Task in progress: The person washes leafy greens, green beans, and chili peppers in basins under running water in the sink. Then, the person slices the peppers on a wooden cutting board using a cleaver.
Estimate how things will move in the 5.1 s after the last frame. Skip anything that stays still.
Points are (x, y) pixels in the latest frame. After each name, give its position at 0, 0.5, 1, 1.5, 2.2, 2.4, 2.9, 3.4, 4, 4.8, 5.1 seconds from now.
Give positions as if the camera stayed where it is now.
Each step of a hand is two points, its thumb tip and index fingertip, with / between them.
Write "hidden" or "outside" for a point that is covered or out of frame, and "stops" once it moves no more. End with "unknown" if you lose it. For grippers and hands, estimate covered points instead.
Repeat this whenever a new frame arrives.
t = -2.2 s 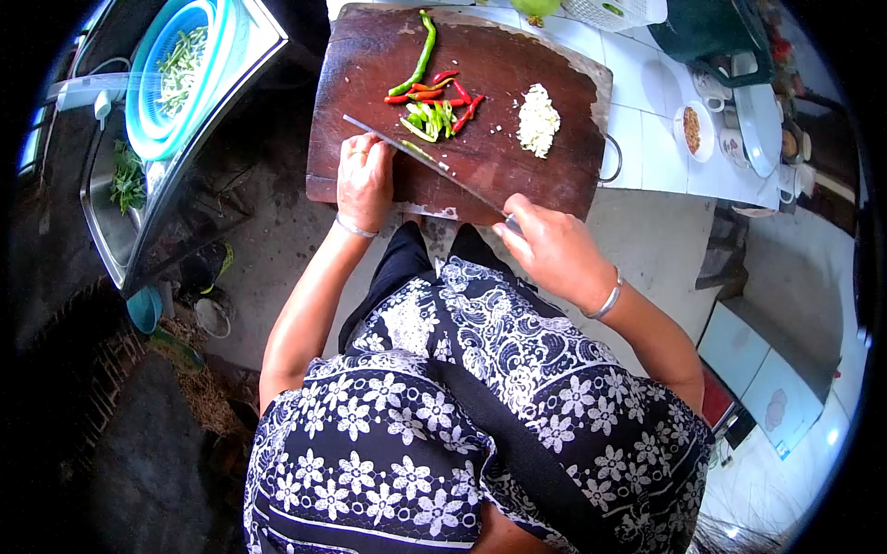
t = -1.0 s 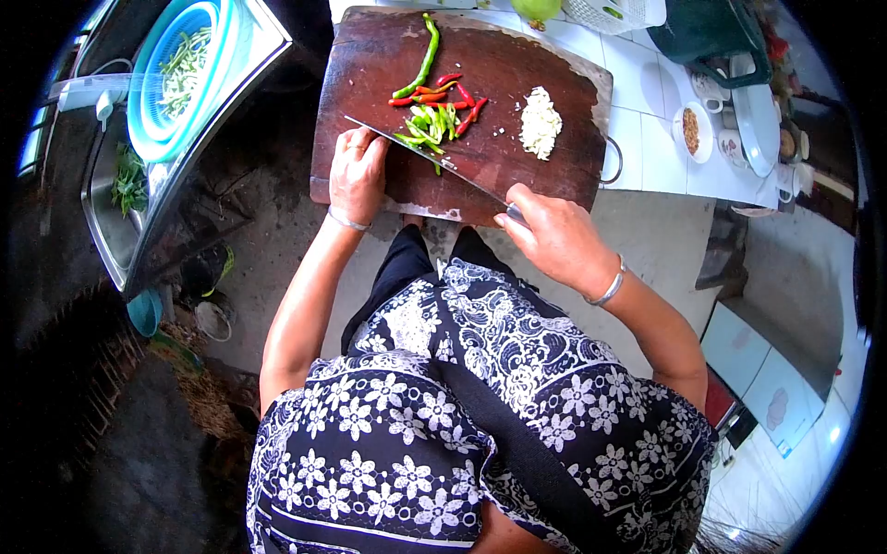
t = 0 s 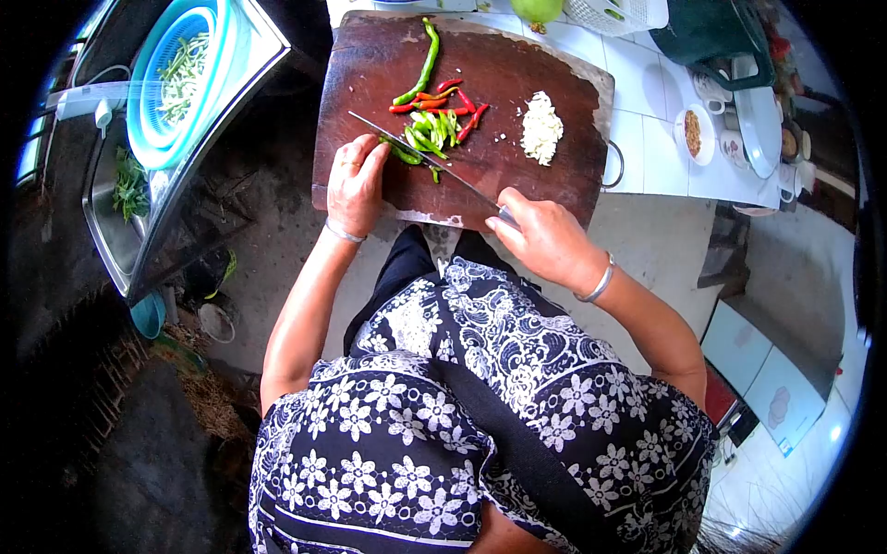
steel cleaver: (424, 161) (430, 168) (432, 156) (424, 148) (492, 133) (437, 165) (444, 158) (434, 181) (426, 181) (424, 180) (410, 166)
long green chili pepper: (430, 65) (430, 65) (430, 65) (430, 65) (401, 95) (302, 132) (404, 158) (407, 153) (406, 155) hidden hidden
left hand: (377, 163)/(384, 147) (382, 165)/(386, 153) (380, 167)/(385, 153) (379, 165)/(386, 151) (372, 84)/(392, 68) (272, 138)/(284, 118) (382, 163)/(386, 147) (380, 165)/(382, 153) (380, 165)/(384, 147) (375, 164)/(383, 146) (376, 166)/(383, 153)
right hand: (495, 223)/(511, 213) (505, 239)/(524, 228) (501, 223)/(518, 213) (493, 213)/(510, 203) (547, 225)/(565, 220) (506, 239)/(523, 230) (514, 221)/(533, 210) (509, 246)/(526, 234) (503, 236)/(519, 225) (502, 228)/(519, 217) (487, 211)/(504, 200)

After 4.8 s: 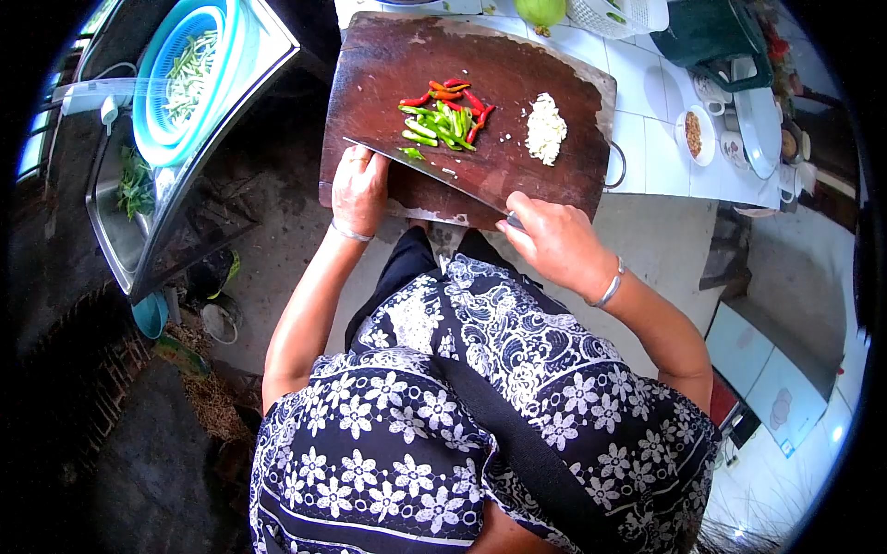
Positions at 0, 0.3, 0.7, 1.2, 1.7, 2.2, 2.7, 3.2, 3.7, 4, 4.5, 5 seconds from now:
steel cleaver: (427, 179) (413, 165) (418, 174) (420, 172) (415, 166) (417, 155) (419, 157) (426, 154) (423, 165) (426, 169) (437, 150) (560, 115)
left hand: (379, 163)/(387, 145) (379, 165)/(387, 152) (366, 163)/(368, 147) (376, 164)/(385, 149) (376, 165)/(382, 152) (380, 164)/(386, 150) (381, 167)/(387, 154) (381, 168)/(382, 153) (382, 168)/(386, 157) (380, 170)/(386, 157) (392, 158)/(399, 144) (466, 111)/(465, 73)
right hand: (504, 226)/(521, 215) (489, 209)/(506, 199) (496, 218)/(514, 207) (499, 217)/(517, 208) (492, 213)/(508, 202) (495, 210)/(511, 199) (495, 214)/(509, 202) (498, 210)/(512, 198) (494, 225)/(509, 215) (495, 230)/(510, 219) (501, 217)/(516, 208) (591, 208)/(603, 215)

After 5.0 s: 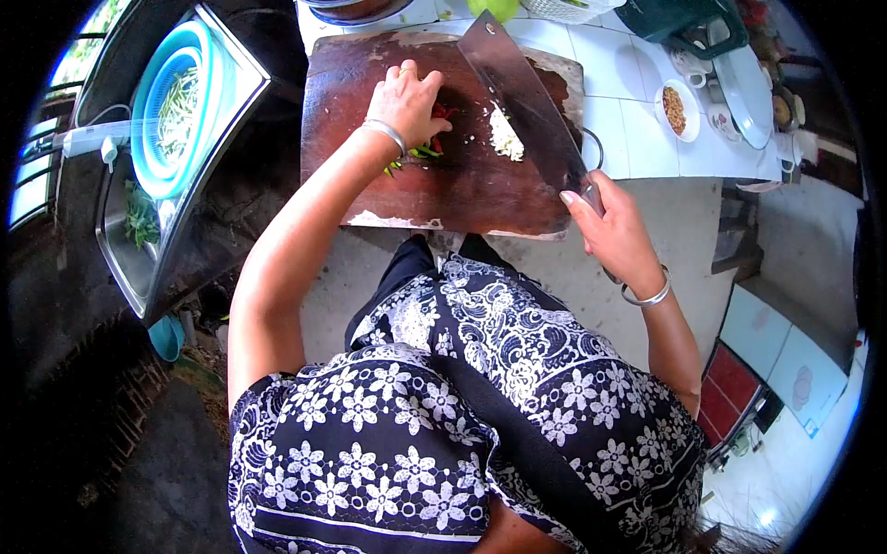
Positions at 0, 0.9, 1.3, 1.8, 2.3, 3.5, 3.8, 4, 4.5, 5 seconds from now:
steel cleaver: (524, 108) (516, 125) (501, 132) (497, 132) (498, 134) (500, 138) (509, 132) stops
bunch of red chili peppers: (438, 111) (438, 111) (438, 111) (438, 111) (438, 111) (347, 161) hidden hidden hidden hidden
left hand: (439, 117)/(433, 81) (385, 87)/(387, 87) (362, 107)/(373, 99) (352, 117)/(354, 115) (358, 112)/(359, 108) (347, 171)/(342, 159) (419, 122)/(416, 100) (433, 130)/(440, 109) (435, 114)/(437, 95) (430, 100)/(432, 89)
right hand: (566, 197)/(581, 202) (559, 217)/(578, 224) (549, 216)/(563, 226) (544, 218)/(559, 226) (543, 217)/(561, 230) (548, 225)/(569, 230) stops

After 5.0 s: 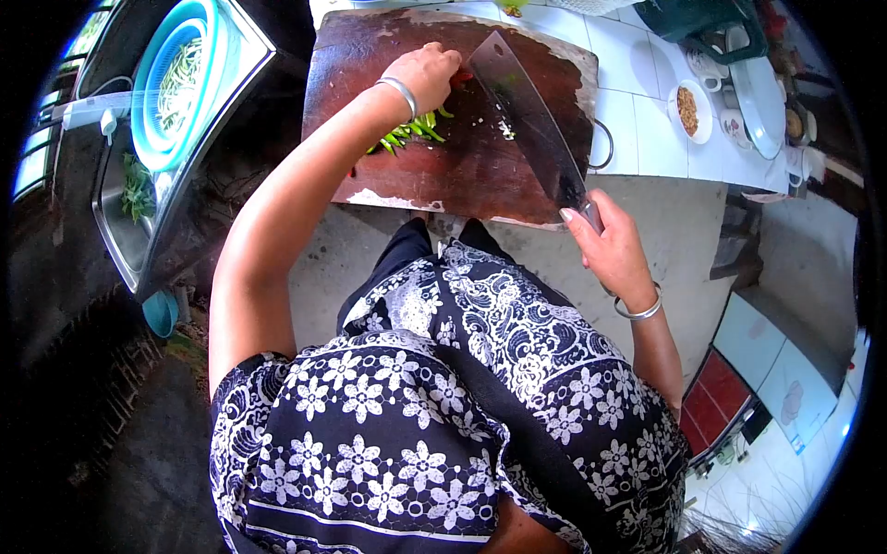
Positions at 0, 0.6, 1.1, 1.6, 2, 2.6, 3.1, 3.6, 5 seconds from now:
steel cleaver: (528, 118) (531, 119) (537, 118) (495, 126) (426, 175) (459, 130) (423, 135) (414, 147) (391, 141)
bunch of red chili peppers: hidden (349, 150) (349, 150) (349, 150) (342, 136) (347, 142) (385, 136) (394, 143) (387, 127)
pile of sliced green chili: (414, 130) (414, 130) (414, 130) (414, 130) (414, 130) (433, 92) stops
left hand: (443, 80)/(446, 68) (448, 70)/(453, 58) (396, 63)/(392, 52) (381, 93)/(379, 79) (337, 122)/(331, 111) (355, 153)/(346, 112) (400, 158)/(387, 127) (394, 154)/(391, 131) (392, 155)/(397, 129)
right hand: (568, 215)/(583, 220) (570, 214)/(584, 219) (572, 219)/(584, 228) (547, 221)/(560, 218) (500, 231)/(519, 224) (513, 197)/(535, 194) (484, 196)/(508, 191) (491, 203)/(511, 193) (469, 191)/(484, 178)

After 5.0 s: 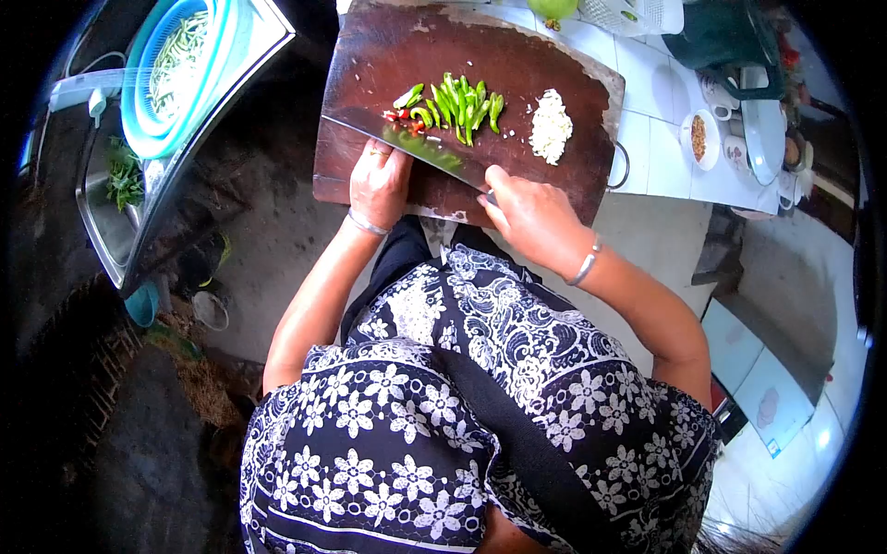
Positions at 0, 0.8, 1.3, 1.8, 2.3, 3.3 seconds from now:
steel cleaver: (409, 144) (428, 151) (428, 152) (448, 129) (516, 103) (433, 169)
bunch of red chili peppers: (403, 127) (401, 124) (400, 127) (403, 131) (387, 160) (408, 140)
left hand: (405, 156)/(413, 131) (400, 158)/(410, 138) (400, 161)/(408, 146) (405, 153)/(405, 145) (403, 27)/(410, 14) (399, 165)/(407, 145)
right hand: (486, 202)/(501, 190) (506, 212)/(522, 201) (504, 207)/(521, 197) (526, 207)/(542, 196) (568, 201)/(586, 197) (514, 232)/(530, 221)

